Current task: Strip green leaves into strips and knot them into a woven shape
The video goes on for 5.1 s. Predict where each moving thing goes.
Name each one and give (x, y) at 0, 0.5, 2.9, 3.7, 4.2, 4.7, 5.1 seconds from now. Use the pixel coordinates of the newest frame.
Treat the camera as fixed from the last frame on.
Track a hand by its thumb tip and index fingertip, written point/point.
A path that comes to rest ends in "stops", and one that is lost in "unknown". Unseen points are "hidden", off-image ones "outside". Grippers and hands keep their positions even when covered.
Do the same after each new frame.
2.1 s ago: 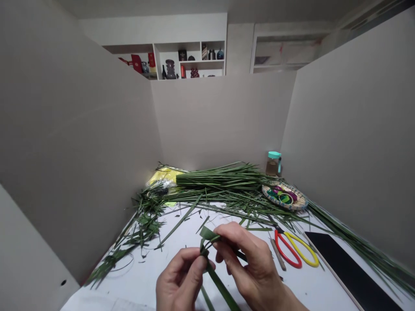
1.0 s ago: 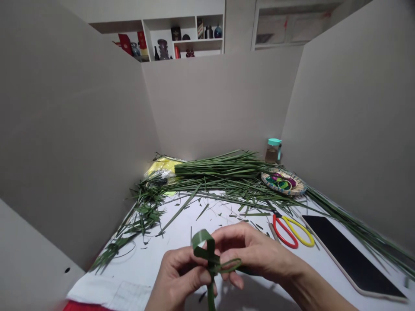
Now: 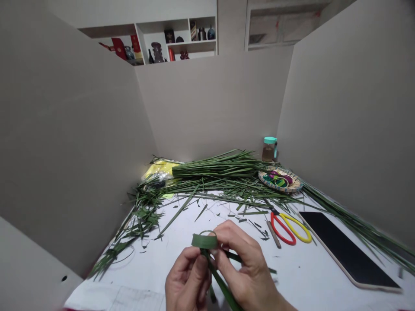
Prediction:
knotted green leaf strip: (206, 248) (191, 254) (207, 298) (209, 284) (204, 291) (206, 275) (209, 272)
left hand: (207, 253)/(202, 252) (193, 252)/(182, 244) (201, 290)/(198, 295) (211, 274)/(204, 285) (207, 272)/(203, 294) (209, 256)/(204, 279) (219, 272)/(205, 281)
right hand: (214, 246)/(209, 258) (227, 279)/(201, 260) (233, 280)/(222, 299) (229, 272)/(213, 271) (222, 269)/(218, 297) (225, 267)/(211, 271) (222, 265)/(212, 281)

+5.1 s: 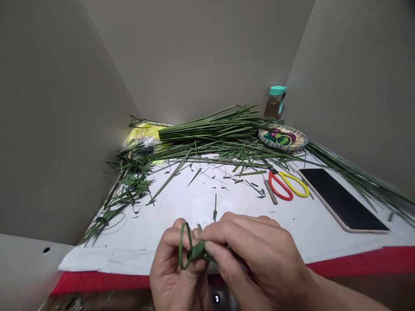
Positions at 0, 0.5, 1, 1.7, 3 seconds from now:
knotted green leaf strip: (197, 251) (191, 262) (195, 248) (188, 240) (206, 230)
left hand: (210, 252)/(193, 257) (200, 253)/(185, 261) (202, 246)/(186, 246) (194, 235)/(189, 229) (206, 226)/(204, 230)
right hand: (215, 244)/(201, 261) (211, 260)/(191, 256) (214, 249)/(201, 262) (204, 250)/(185, 247) (220, 232)/(223, 257)

